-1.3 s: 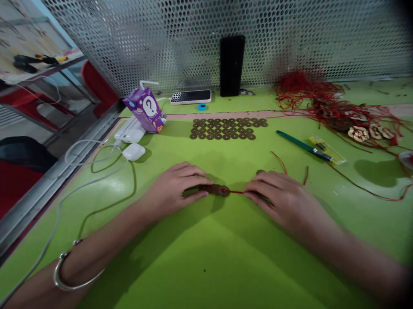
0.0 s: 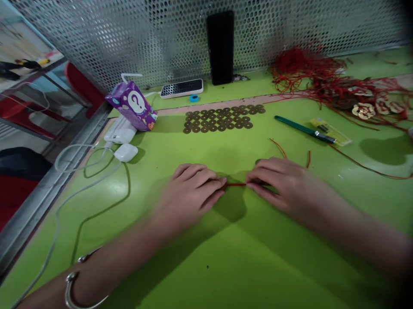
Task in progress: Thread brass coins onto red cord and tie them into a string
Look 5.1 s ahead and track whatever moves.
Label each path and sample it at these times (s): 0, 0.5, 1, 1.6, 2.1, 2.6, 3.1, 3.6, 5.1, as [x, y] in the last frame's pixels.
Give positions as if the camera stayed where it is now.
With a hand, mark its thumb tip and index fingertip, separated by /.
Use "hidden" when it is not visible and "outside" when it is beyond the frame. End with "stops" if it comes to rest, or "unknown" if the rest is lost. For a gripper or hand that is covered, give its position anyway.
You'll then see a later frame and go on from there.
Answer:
string of brass coins on red cord: [219, 184] [221, 183] [224, 182] [228, 184] [230, 187] [221, 184] [218, 182] [219, 183] [216, 182]
single brass coin: [259, 162] [259, 162] [259, 162] [259, 162] [259, 162] [259, 162] [260, 164] [269, 164] [255, 203]
left hand: [222, 191]/[227, 184] [220, 198]/[226, 183] [219, 197]/[227, 182] [217, 196]/[225, 181] [249, 207]/[247, 189] [232, 201]/[231, 216] [234, 209]/[235, 224] [234, 208]/[233, 225] [234, 217]/[230, 232]
right hand: [250, 183]/[247, 185] [278, 174]/[275, 178] [281, 170]/[282, 172] [322, 148]/[310, 148] [268, 195]/[253, 194] [271, 162]/[257, 153] [263, 167]/[261, 164] [266, 164]/[256, 160] [259, 215]/[265, 207]

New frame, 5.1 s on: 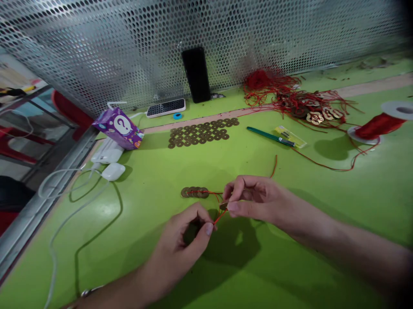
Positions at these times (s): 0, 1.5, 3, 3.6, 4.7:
string of brass coins on red cord: [195, 192] [197, 203] [195, 205] [199, 211] [203, 210]
single brass coin: [224, 206] [209, 200] [209, 204] hidden hidden
left hand: [212, 222]/[209, 236] [209, 206]/[211, 193] [211, 209]/[212, 195] [214, 216]/[217, 207] [209, 212]/[216, 209]
right hand: [223, 215]/[234, 209] [266, 142]/[271, 137] [233, 209]/[232, 215] [224, 211]/[213, 212] [223, 213]/[219, 210]

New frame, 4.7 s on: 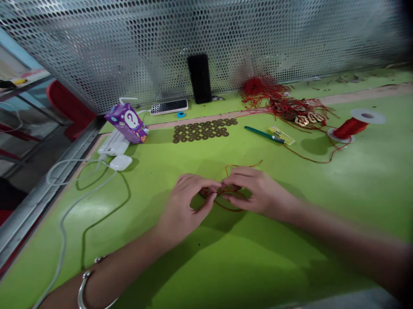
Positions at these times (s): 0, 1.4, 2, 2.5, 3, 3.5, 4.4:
string of brass coins on red cord: [208, 192] [227, 197] [226, 195] [225, 193] [211, 189] stops
left hand: [214, 193]/[220, 190] [235, 202]/[234, 192] [232, 201]/[231, 192] [231, 202]/[228, 191] [218, 195]/[217, 186] stops
right hand: [225, 194]/[222, 193] [256, 161]/[258, 168] [239, 186]/[238, 188] [239, 188]/[238, 189] [248, 185]/[246, 188] [254, 187]/[255, 192] [233, 186]/[226, 189]

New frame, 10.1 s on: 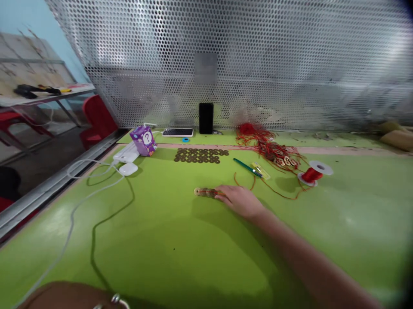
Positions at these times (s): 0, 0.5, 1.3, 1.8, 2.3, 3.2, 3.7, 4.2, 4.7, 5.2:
string of brass coins on red cord: [206, 192] [207, 191] [213, 187] [213, 187] [212, 189] [212, 193] stops
right hand: [216, 196]/[215, 194] [218, 196]/[215, 193] [225, 190]/[222, 188] [225, 191]/[221, 190] [223, 193]/[220, 192] [220, 194]/[217, 196] [220, 193]/[222, 199] [221, 194]/[223, 202] stops

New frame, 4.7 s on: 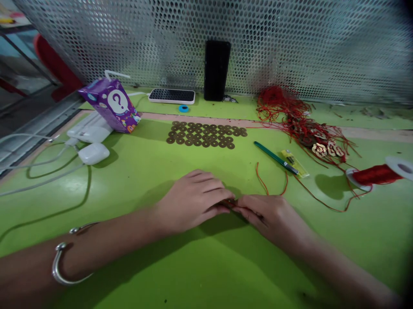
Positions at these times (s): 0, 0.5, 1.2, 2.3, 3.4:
left hand: [231, 210]/[231, 202] [226, 207]/[230, 199] [227, 207]/[233, 192] [222, 203]/[226, 194] [223, 201]/[226, 194]
right hand: [238, 207]/[240, 215] [238, 207]/[238, 214] [238, 205]/[239, 213] [245, 201]/[245, 210] [242, 204]/[243, 212]

